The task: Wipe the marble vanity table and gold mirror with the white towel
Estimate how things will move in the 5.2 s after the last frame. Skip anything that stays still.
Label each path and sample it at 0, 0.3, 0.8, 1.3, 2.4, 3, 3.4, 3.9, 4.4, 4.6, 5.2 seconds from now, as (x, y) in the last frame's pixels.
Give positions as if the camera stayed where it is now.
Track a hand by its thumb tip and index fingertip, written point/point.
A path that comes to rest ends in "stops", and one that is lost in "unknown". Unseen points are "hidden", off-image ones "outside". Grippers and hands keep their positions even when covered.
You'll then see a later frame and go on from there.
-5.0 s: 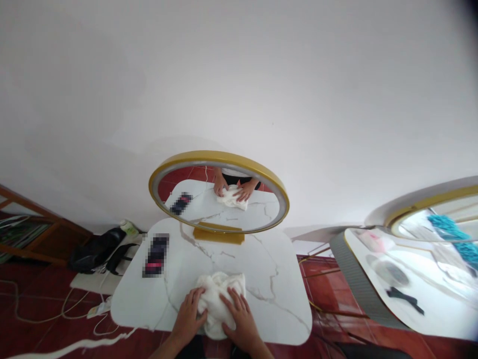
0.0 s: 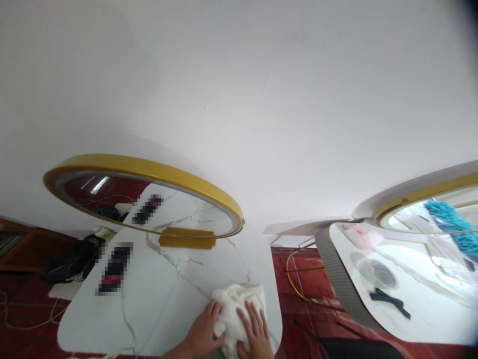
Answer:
white towel: (237, 316) (240, 321) (248, 261) (251, 248) (255, 337) (247, 298) (245, 260) (243, 244) (240, 249) (238, 257) (233, 285)
left hand: (222, 336)/(224, 305) (226, 340)/(226, 307) (237, 269)/(237, 254) (240, 255)/(239, 242) (239, 354)/(239, 322) (234, 307)/(234, 288) (233, 266)/(234, 252) (238, 251)/(239, 236) (236, 255)/(235, 240) (233, 265)/(233, 248) (229, 295)/(230, 275)
right hand: (239, 342)/(238, 312) (245, 347)/(243, 314) (252, 274)/(251, 254) (255, 258)/(254, 240) outside/(258, 329) (250, 316)/(251, 291) (247, 273)/(249, 254) (241, 256)/(243, 240) (238, 261)/(241, 241) (236, 270)/(239, 249) (233, 302)/(237, 276)

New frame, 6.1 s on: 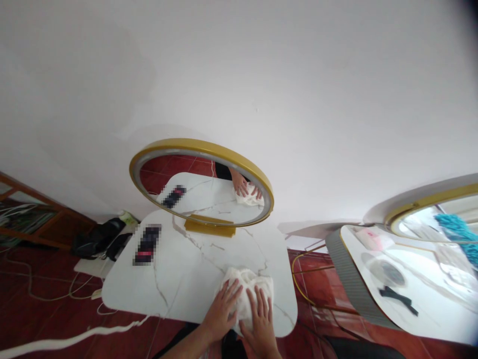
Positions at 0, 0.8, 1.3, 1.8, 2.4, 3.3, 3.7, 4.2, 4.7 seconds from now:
white towel: (246, 296) (215, 287) (217, 256) (215, 260) (212, 297) (183, 289) (186, 277) (194, 249) (194, 250)
left hand: (233, 313)/(242, 288) (200, 299)/(210, 277) (206, 266)/(214, 248) (205, 268)/(212, 250) (194, 314)/(206, 289) (164, 304)/(178, 280) (171, 288)/(182, 268) (182, 258)/(191, 241) (182, 259)/(190, 242)
right hand: (242, 319)/(249, 292) (210, 309)/(218, 281) (214, 273)/(220, 251) (214, 275)/(219, 253) (210, 323)/(215, 293) (178, 316)/(189, 284) (182, 300)/(191, 272) (190, 267)/(197, 244) (191, 267)/(198, 245)

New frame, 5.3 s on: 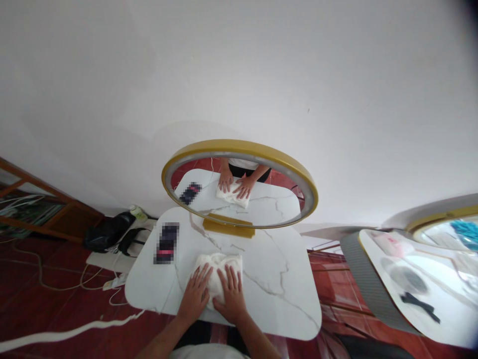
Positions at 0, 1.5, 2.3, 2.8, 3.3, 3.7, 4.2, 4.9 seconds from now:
white towel: (217, 279) (230, 253) (229, 254) (230, 286) (221, 282) (200, 266) (190, 255) (197, 236)
left hand: (204, 289)/(212, 270) (218, 265)/(227, 246) (219, 263)/(227, 245) (215, 298)/(227, 275) (206, 294)/(217, 273) (187, 276)/(196, 256) (180, 264)/(187, 245) (187, 241)/(194, 223)

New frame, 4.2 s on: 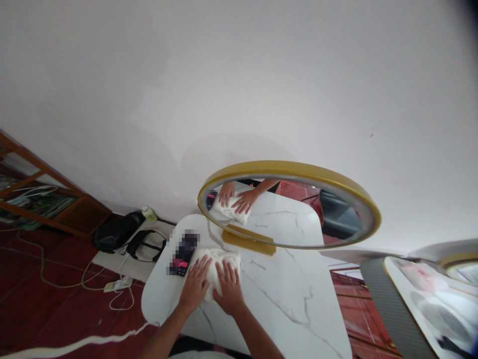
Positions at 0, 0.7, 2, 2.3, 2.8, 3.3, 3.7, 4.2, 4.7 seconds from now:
white towel: (214, 271) (218, 249) (212, 308) (209, 308) (217, 301) (220, 289) (225, 269) (218, 286) (216, 289)
left hand: (202, 280)/(211, 260) (208, 254)/(215, 235) (194, 323)/(204, 298) (197, 286)/(202, 270) (193, 244)/(194, 233) (209, 298)/(217, 280) (215, 276)/(222, 259) (208, 294)/(216, 277) (202, 298)/(211, 279)
right hand: (217, 289)/(219, 265) (213, 263)/(222, 245) unknown

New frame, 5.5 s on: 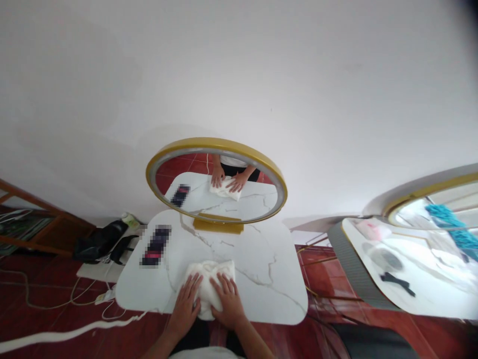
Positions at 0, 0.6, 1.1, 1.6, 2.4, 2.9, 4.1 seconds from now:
white towel: (208, 286) (237, 280) (235, 249) (251, 267) (268, 256) (274, 230) (288, 284)
left hand: (197, 298)/(202, 279) (224, 289)/(232, 271) (225, 257)/(230, 241) (238, 276)/(246, 259) (256, 264)/(263, 248) (264, 236)/(267, 222) (279, 297)/(284, 273)
right hand: (217, 307)/(214, 280) (243, 299)/(243, 275) (238, 260)/(239, 242) (257, 285)/(256, 263) (272, 270)/(273, 251) (277, 238)/(275, 223) (294, 299)/(295, 277)

